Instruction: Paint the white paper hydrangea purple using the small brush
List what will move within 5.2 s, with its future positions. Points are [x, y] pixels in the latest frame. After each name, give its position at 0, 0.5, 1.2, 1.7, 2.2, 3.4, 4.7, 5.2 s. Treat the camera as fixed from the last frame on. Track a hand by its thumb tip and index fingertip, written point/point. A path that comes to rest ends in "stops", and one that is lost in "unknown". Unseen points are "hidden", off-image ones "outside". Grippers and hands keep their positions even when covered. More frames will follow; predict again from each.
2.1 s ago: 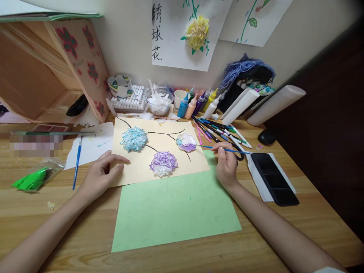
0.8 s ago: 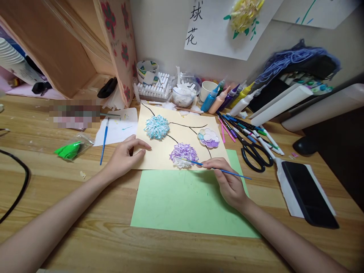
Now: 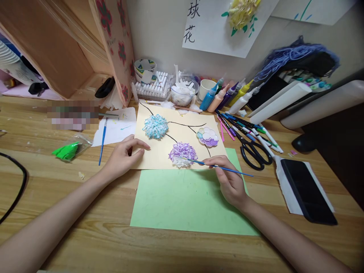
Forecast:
small blue paintbrush: [221, 168] [223, 167] [252, 146] [253, 148] [254, 147] [229, 168] stops
right hand: [216, 168]/[206, 165] [219, 167]/[208, 165] [251, 143]/[242, 144] [250, 145]/[238, 146] [251, 144]/[238, 146] [222, 167]/[214, 168] stops

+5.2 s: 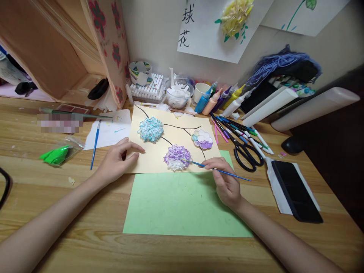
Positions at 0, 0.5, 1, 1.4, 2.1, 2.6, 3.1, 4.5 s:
small blue paintbrush: [220, 171] [249, 152] [248, 151] [237, 183] [224, 187] [231, 186] [227, 188] [235, 181]
right hand: [215, 170]/[207, 169] [247, 148]/[237, 152] [245, 148]/[234, 151] [230, 179]/[221, 180] [216, 184]/[208, 184] [221, 183]/[213, 182] [218, 186]/[209, 185] [229, 177]/[220, 175]

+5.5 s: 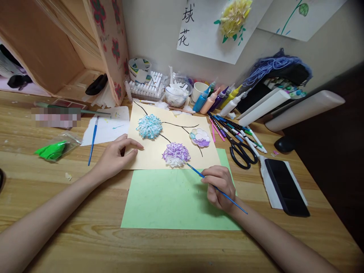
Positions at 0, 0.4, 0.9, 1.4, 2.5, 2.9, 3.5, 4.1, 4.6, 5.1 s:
small blue paintbrush: [217, 188] [220, 190] [224, 189] [239, 152] [228, 181] [224, 176] [224, 174] [220, 178] [224, 181] [243, 151]
right hand: [210, 182]/[202, 184] [212, 183]/[203, 184] [218, 184]/[208, 183] [237, 151]/[228, 154] [220, 179]/[209, 178] [217, 174]/[208, 176] [218, 173]/[208, 175] [214, 176]/[205, 177] [218, 179]/[208, 180] [241, 148]/[228, 152]

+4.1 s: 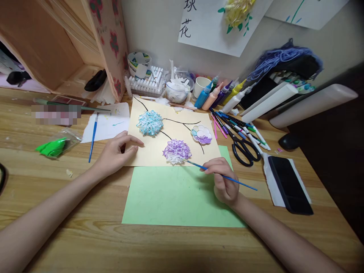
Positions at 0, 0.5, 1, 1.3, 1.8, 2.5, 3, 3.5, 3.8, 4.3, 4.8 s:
small blue paintbrush: [222, 175] [226, 179] [246, 148] [244, 148] [245, 148] [226, 170] [222, 170] [223, 173] [223, 175] [226, 174] [227, 169]
left hand: [138, 146]/[143, 146] [138, 146]/[143, 146] [138, 145]/[143, 145] [138, 144]/[143, 143] [138, 143]/[144, 141] [137, 143]/[143, 138] stops
right hand: [215, 174]/[206, 175] [220, 177]/[209, 178] [244, 145]/[230, 149] [240, 145]/[227, 149] [241, 145]/[228, 148] [219, 168]/[211, 168] [216, 169]/[209, 170] [214, 171]/[208, 171] [216, 173]/[209, 173] [218, 172]/[211, 173] [223, 168]/[213, 169]

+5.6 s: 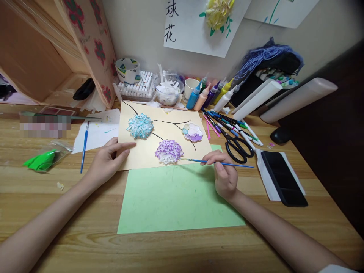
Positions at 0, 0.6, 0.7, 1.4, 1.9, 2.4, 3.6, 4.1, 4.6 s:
small blue paintbrush: [218, 163] [244, 151] [240, 145] [231, 142] [232, 143] [230, 143] [201, 170] [200, 173] [201, 174]
right hand: [217, 162]/[208, 167] [234, 148]/[225, 150] [235, 143]/[225, 145] [228, 141]/[218, 143] [228, 141]/[218, 144] [227, 141]/[218, 143] [194, 169]/[184, 171] [193, 171]/[183, 174] [193, 172]/[184, 175]

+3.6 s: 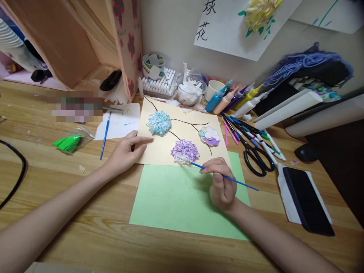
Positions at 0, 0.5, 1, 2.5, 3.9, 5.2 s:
small blue paintbrush: [222, 175] [220, 178] [222, 179] [218, 172] [216, 175] [226, 168]
right hand: [214, 173]/[203, 173] [212, 175]/[201, 176] [213, 176]/[202, 177] [212, 170]/[201, 170] [209, 173]/[198, 174] [220, 166]/[210, 168]

